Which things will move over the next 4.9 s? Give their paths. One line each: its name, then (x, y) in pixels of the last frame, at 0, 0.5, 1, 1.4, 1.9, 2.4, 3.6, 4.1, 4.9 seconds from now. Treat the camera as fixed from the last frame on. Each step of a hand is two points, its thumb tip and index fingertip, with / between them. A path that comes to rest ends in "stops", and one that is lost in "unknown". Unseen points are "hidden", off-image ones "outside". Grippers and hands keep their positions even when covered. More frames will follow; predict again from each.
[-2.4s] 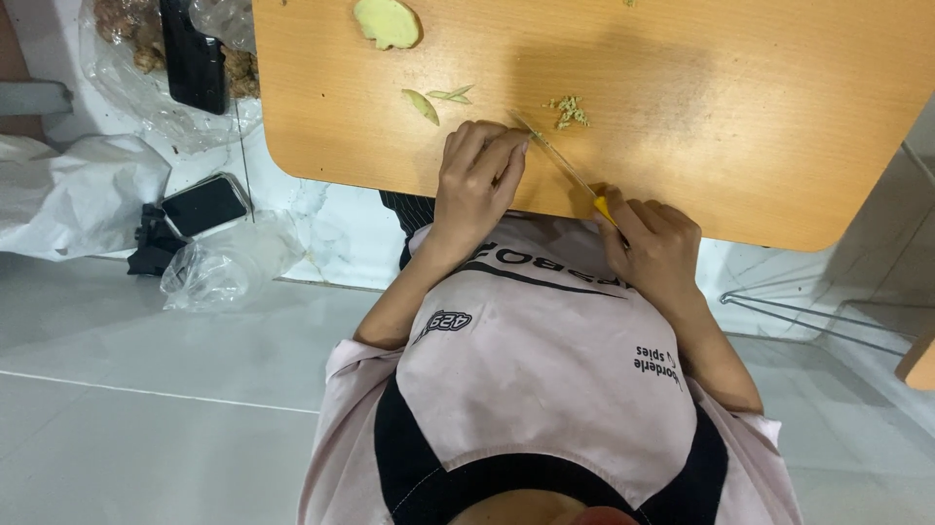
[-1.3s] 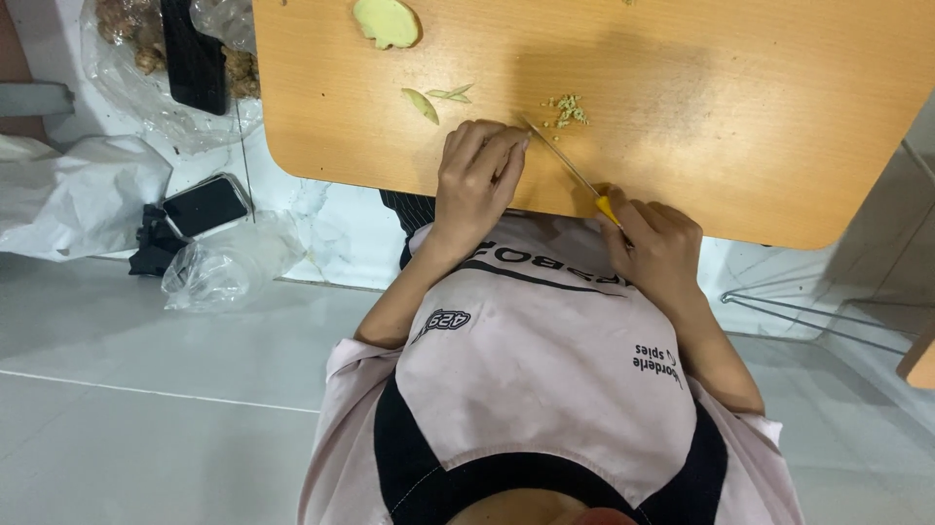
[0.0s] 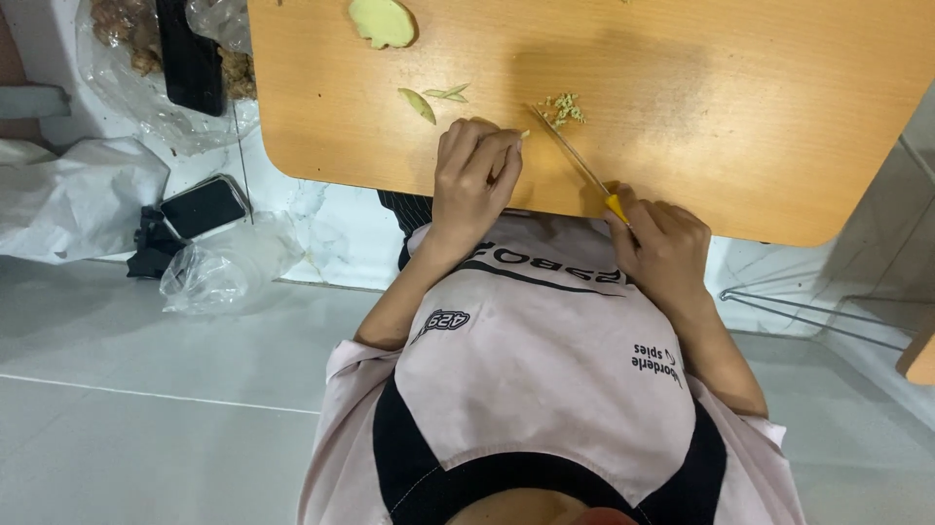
yellow-handled knife: (590, 175) (580, 176) (570, 162) (575, 170) (559, 158) (582, 169) (576, 174) (562, 163) (580, 174)
left hand: (514, 139)/(523, 138) (522, 139)/(528, 138) (520, 136)/(529, 136) (523, 135)/(525, 139) (523, 135)/(529, 140) (525, 137)/(529, 140) (528, 135)/(533, 138) stops
right hand: (608, 208)/(619, 190) (603, 209)/(609, 194) (592, 191)/(598, 175) (596, 206)/(606, 188) (580, 190)/(591, 174) (603, 206)/(612, 187) (598, 210)/(608, 193) (585, 195)/(593, 180) (603, 211)/(611, 194)

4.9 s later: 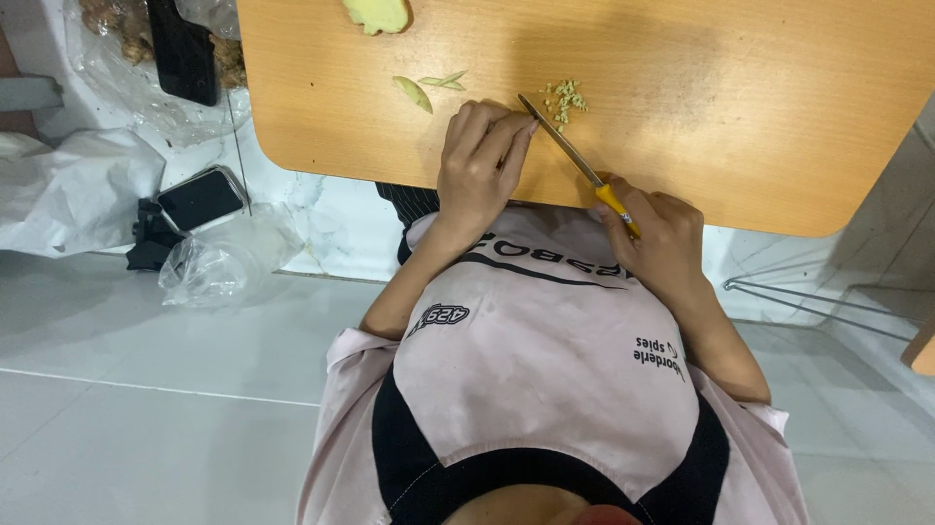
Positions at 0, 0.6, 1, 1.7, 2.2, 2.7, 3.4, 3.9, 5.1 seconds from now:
yellow-handled knife: (581, 163) (579, 159) (600, 177) (629, 159) (623, 143) (630, 144) (634, 143) (649, 143) (616, 135)
left hand: (531, 118)/(534, 123) (526, 119)/(525, 111) (522, 120)/(524, 112) (535, 118)/(545, 104) (539, 114)/(562, 98) (550, 143)/(550, 132) (558, 131)/(559, 122) (557, 129)/(554, 120) (523, 118)/(529, 113)
right hand: (605, 200)/(613, 183) (596, 199)/(606, 182) (616, 216)/(627, 196) (660, 166)/(659, 152) (648, 142)/(645, 127) (660, 136)/(652, 129) (664, 134)/(658, 126) (668, 134)/(672, 127) (646, 130)/(645, 122)

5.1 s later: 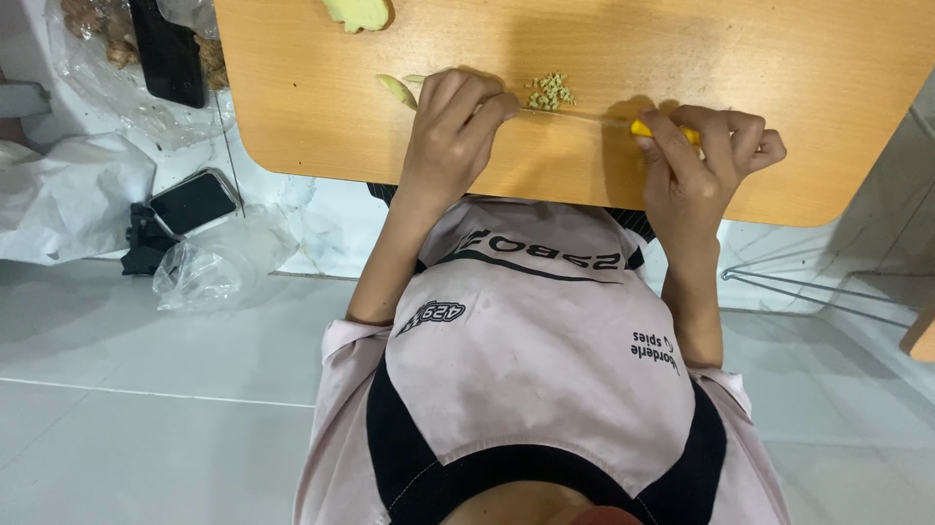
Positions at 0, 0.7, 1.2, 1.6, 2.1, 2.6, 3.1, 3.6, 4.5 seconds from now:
yellow-handled knife: (609, 124) (614, 109) (615, 103) (623, 89) (617, 99) (611, 104) stops
left hand: (513, 108)/(518, 103) (511, 103)/(521, 98) (511, 103)/(520, 100) (518, 79)/(526, 77) (511, 83)/(519, 82) (506, 86)/(518, 80) (513, 94)/(520, 88) (509, 102)/(523, 92) (519, 89)/(517, 95)
right hand: (640, 118)/(638, 109) (650, 101)/(647, 93) (651, 91)/(645, 95) (652, 89)/(651, 82) (648, 100)/(647, 86) (651, 96)/(642, 90) (647, 105)/(641, 100) (644, 111)/(637, 101) (650, 101)/(639, 99)

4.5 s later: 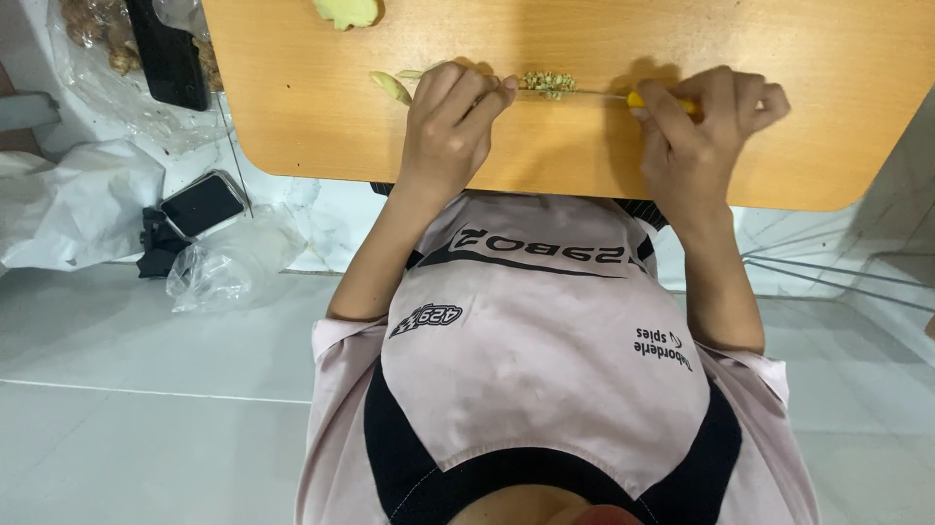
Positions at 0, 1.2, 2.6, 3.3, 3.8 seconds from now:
yellow-handled knife: (606, 96) (612, 85) (609, 96) (612, 74) (612, 54)
right hand: (649, 90)/(638, 88) (660, 80)/(642, 73) (654, 81)/(640, 76) (656, 61)/(641, 57) (660, 42)/(634, 42)

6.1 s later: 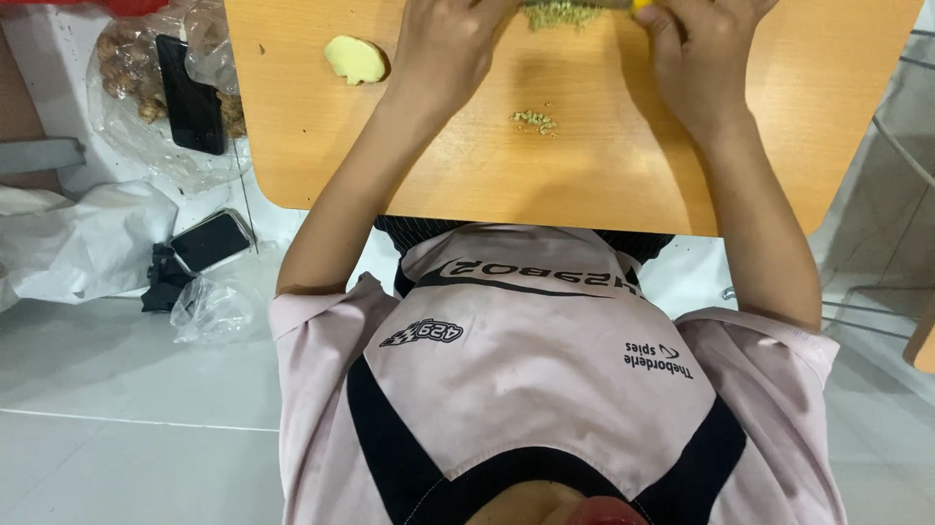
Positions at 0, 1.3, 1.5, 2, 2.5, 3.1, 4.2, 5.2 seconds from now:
yellow-handled knife: (614, 3) (614, 54) (614, 61) (690, 57) (662, 127) (614, 137) (595, 126) (599, 115)
pile of minced ginger: (533, 121) (533, 121) (533, 121) (533, 121) (533, 121) (548, 112) stops
left hand: (502, 1)/outside (491, 74)/(502, 42) (507, 117)/(502, 77) (559, 183)/(500, 91) (551, 161)/(506, 87) (552, 166)/(520, 98) (503, 119)/(509, 119) (547, 135)/(508, 85)
right hand: (639, 1)/(642, 10) (661, 9)/(659, 25) (654, 50)/(645, 49) (715, 65)/(705, 59) (679, 151)/(683, 139) (629, 169)/(632, 153) (630, 113)/(619, 117) (629, 125)/(630, 120)

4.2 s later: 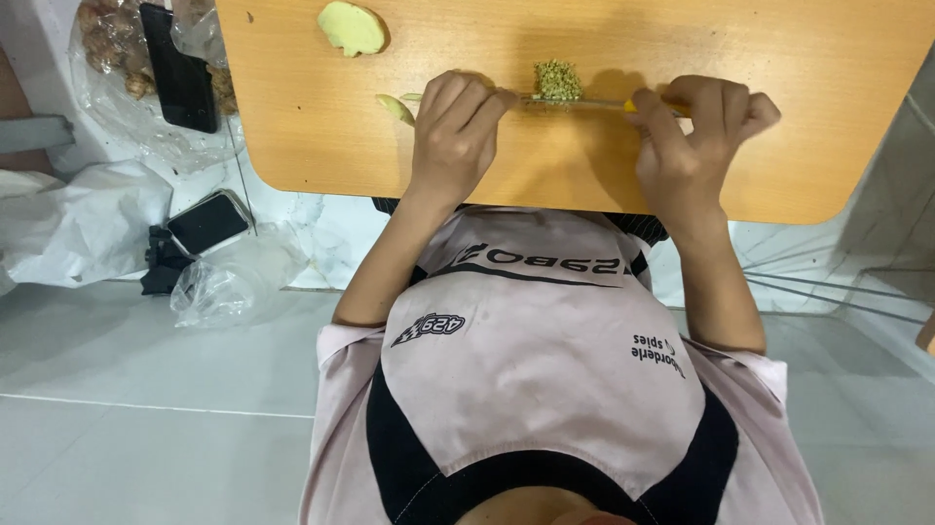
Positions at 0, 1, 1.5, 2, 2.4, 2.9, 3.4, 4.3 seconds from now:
yellow-handled knife: (605, 104) (609, 92) (619, 126) (666, 116) (609, 118) (669, 152) (647, 126) (698, 117)
left hand: (506, 97)/(513, 97) (554, 114)/(512, 60) (602, 73)/(484, 1) (554, 78)/(545, 91) (624, 131)/(519, 40) (547, 46)/(497, 0) (508, 67)/(523, 58) (513, 98)/(508, 63)
right hand: (642, 90)/(630, 93) (641, 103)/(642, 98) (638, 146)/(648, 143) (688, 153)/(697, 148) (646, 166)/(643, 133) (690, 188)/(706, 156) (677, 142)/(679, 117) (707, 153)/(721, 132)

